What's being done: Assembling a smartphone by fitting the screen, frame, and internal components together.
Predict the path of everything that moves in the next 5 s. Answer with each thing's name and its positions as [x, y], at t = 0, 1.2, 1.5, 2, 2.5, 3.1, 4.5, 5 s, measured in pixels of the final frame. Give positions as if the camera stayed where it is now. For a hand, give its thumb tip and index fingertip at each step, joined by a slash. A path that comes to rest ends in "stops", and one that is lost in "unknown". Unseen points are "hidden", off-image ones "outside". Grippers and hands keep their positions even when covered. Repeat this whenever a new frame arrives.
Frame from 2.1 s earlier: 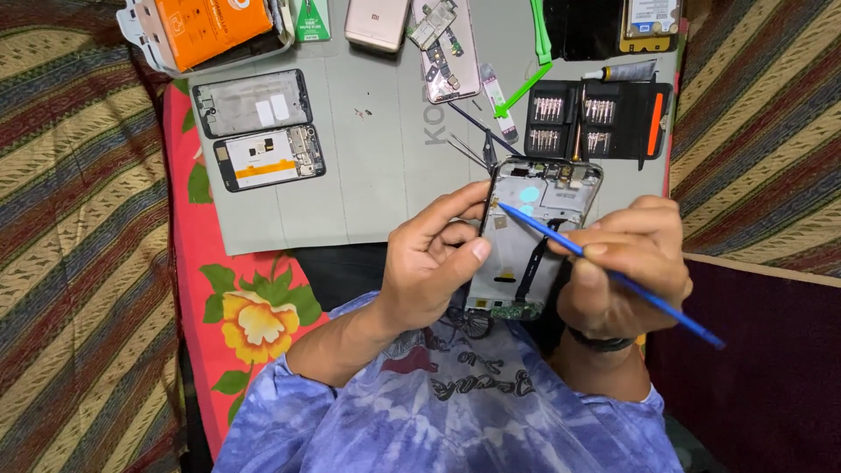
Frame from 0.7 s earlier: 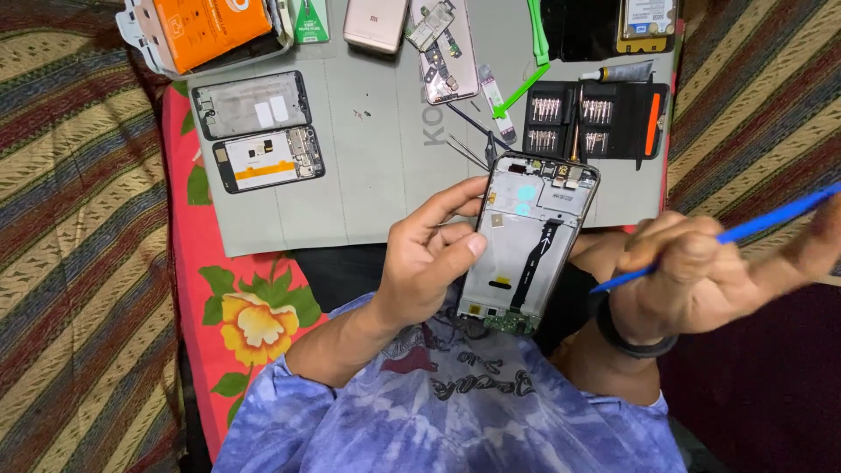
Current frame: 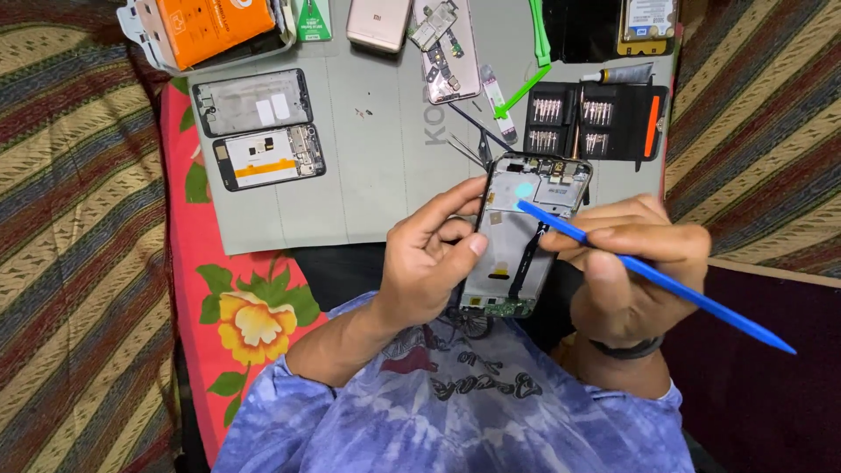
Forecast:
blue plastic spudger: [654, 276] [615, 285] [614, 279] [624, 281] [616, 280] [610, 278] [607, 275] [615, 278]
right hand: [592, 251]/[612, 229] [555, 252]/[561, 245] [551, 249]/[559, 239] [563, 248]/[569, 239] [554, 249]/[559, 241] [547, 246]/[552, 239] [544, 243]/[549, 240] [556, 248]/[555, 241]

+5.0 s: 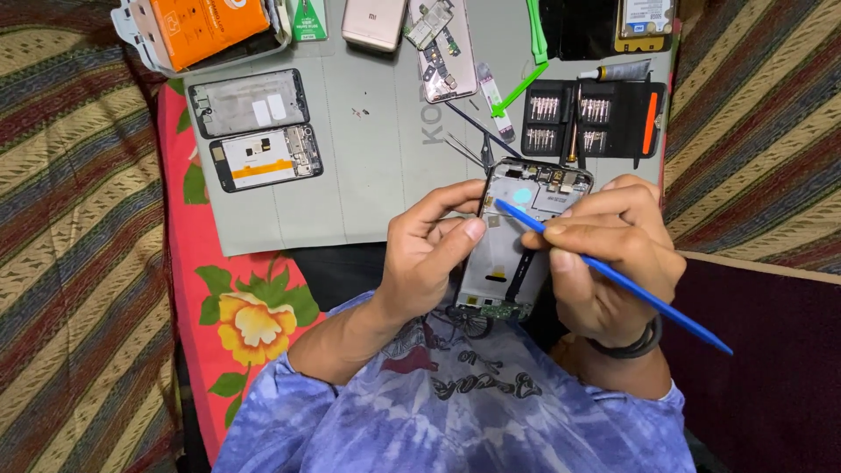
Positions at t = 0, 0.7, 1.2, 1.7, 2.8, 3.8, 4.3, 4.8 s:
open smartphone chassis with black ribbon cable: [523, 239] [523, 239] [526, 238] [528, 241] [528, 241] [532, 236] [523, 211] [521, 200]
blue plastic spudger: [612, 276] [606, 272] [609, 271] [607, 271] [603, 272] [604, 264] [608, 248] [587, 269]
left hand: [475, 232]/[483, 187] [476, 234]/[484, 190] [475, 230]/[485, 190] [469, 235]/[483, 188] [479, 237]/[488, 190] [479, 240]/[490, 184] [481, 225]/[479, 162] [485, 226]/[477, 162]
right hand: [552, 246]/[552, 239] [544, 243]/[542, 237] [543, 238]/[546, 238] [541, 238]/[545, 231] [537, 238]/[539, 230] [546, 229]/[547, 224] [557, 218]/[563, 214] [531, 234]/[527, 234]

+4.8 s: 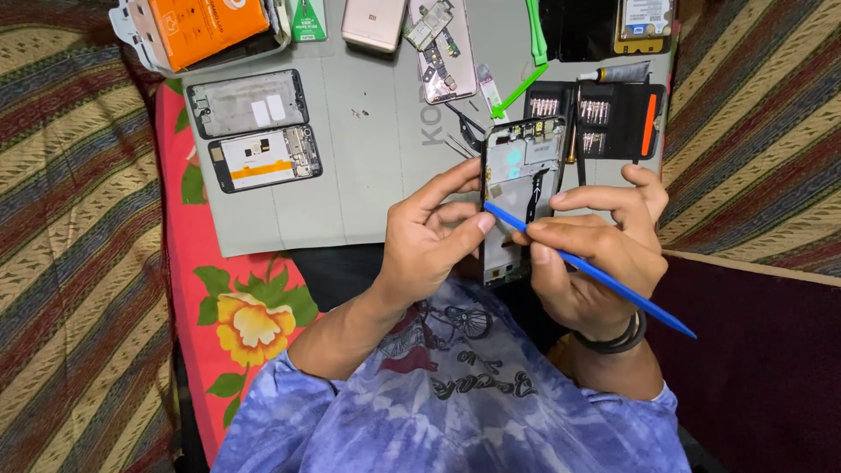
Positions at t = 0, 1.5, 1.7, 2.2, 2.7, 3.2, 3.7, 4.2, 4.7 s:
open smartphone chassis with black ribbon cable: [522, 201] [523, 201] [525, 201] [525, 205] [525, 219] [472, 194] [470, 199] [500, 210] [503, 213]
blue plastic spudger: [589, 269] [595, 267] [599, 268] [597, 268] [626, 267] [617, 216] [608, 169] [586, 221] [587, 231]
left hand: [486, 226]/[478, 163] [486, 227]/[481, 164] [487, 228]/[481, 165] [485, 230]/[482, 164] [480, 229]/[484, 168] [433, 203]/[426, 148] [432, 208]/[421, 149] [453, 219]/[448, 159] [457, 222]/[453, 162]
right hand: [533, 235]/[529, 235] [538, 233]/[535, 234] [545, 233]/[541, 234] [538, 233]/[535, 235] [579, 232]/[576, 223] [542, 385]/[524, 398] [548, 189]/[587, 135] [538, 226]/[570, 199] [540, 236]/[576, 212]

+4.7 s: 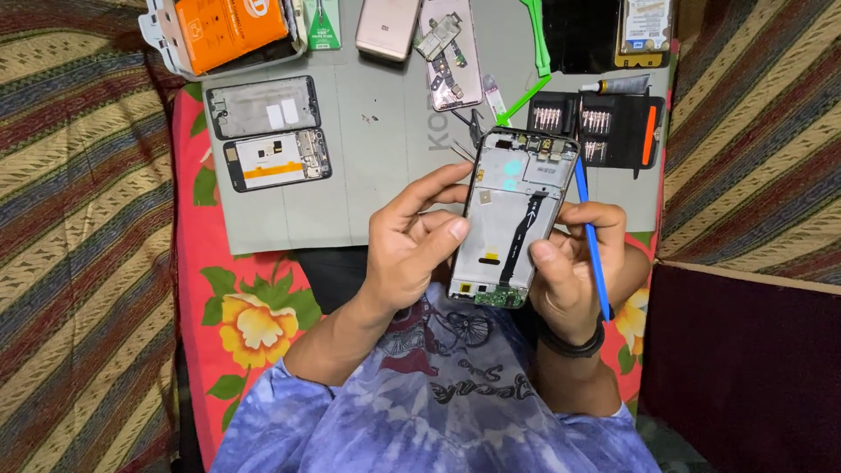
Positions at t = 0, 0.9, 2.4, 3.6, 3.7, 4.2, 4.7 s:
open smartphone chassis with black ribbon cable: [510, 218] [492, 200] [377, 167] [401, 175] [415, 175] [470, 195] [500, 215]
blue plastic spudger: [591, 236] [565, 221] [462, 151] stops
thin small flex strip: hidden hidden hidden hidden [519, 153] [536, 189] [515, 209]
left hand: [466, 224]/[464, 167] [458, 216]/[451, 160] [363, 182]/[338, 148] [383, 189]/[364, 155] [395, 189]/[377, 151] [444, 211]/[435, 162] [470, 220]/[470, 169]
right hand: [546, 241]/[580, 219] [517, 220]/[547, 199] [503, 133]/[505, 133] [517, 138]/[520, 135] [527, 139]/[528, 140] [544, 185]/[542, 166] [523, 207]/[518, 204]

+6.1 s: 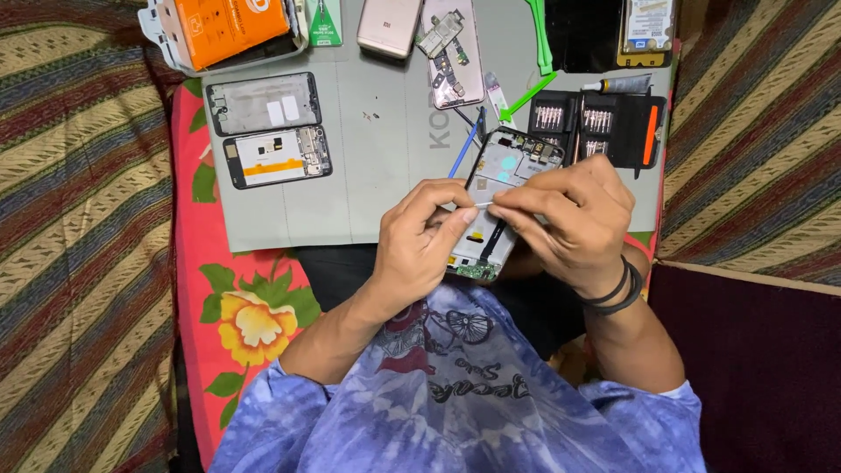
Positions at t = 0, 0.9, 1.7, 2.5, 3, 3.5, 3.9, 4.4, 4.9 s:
open smartphone chassis with black ribbon cable: [501, 206] [501, 209] [499, 212] [499, 227] stops
left hand: [468, 206]/[468, 202] [468, 210]/[468, 207] [469, 212]/[472, 203] [471, 228]/[468, 199] [472, 227]/[472, 199] [474, 224]/[474, 201] [471, 228]/[472, 199] [469, 227]/[472, 201] [470, 220]/[473, 205]
right hand: [500, 201]/[499, 197] [513, 195]/[514, 196] [515, 196]/[513, 196] [519, 183]/[512, 177] [527, 175]/[509, 172] [527, 176]/[510, 171] [527, 172]/[510, 167] [525, 175]/[510, 172] [519, 177]/[506, 173]

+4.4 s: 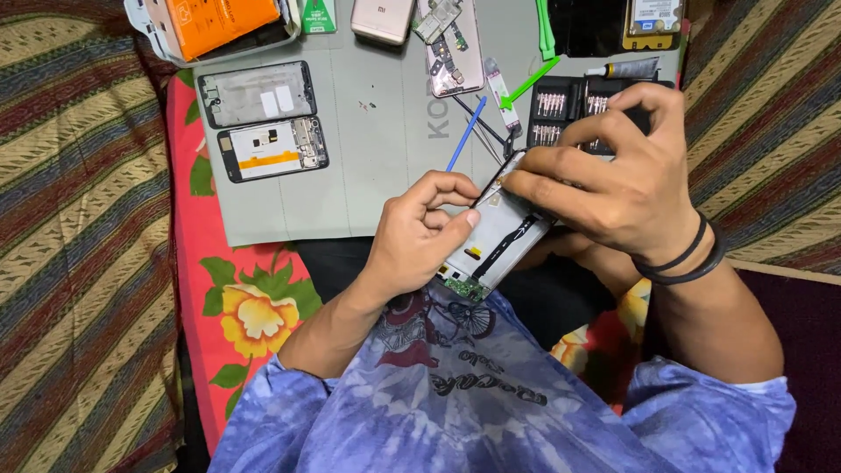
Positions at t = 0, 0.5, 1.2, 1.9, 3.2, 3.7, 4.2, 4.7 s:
right hand: [526, 168]/[510, 165] [519, 170]/[506, 165] [514, 170]/[502, 159] [503, 204]/[500, 188] stops

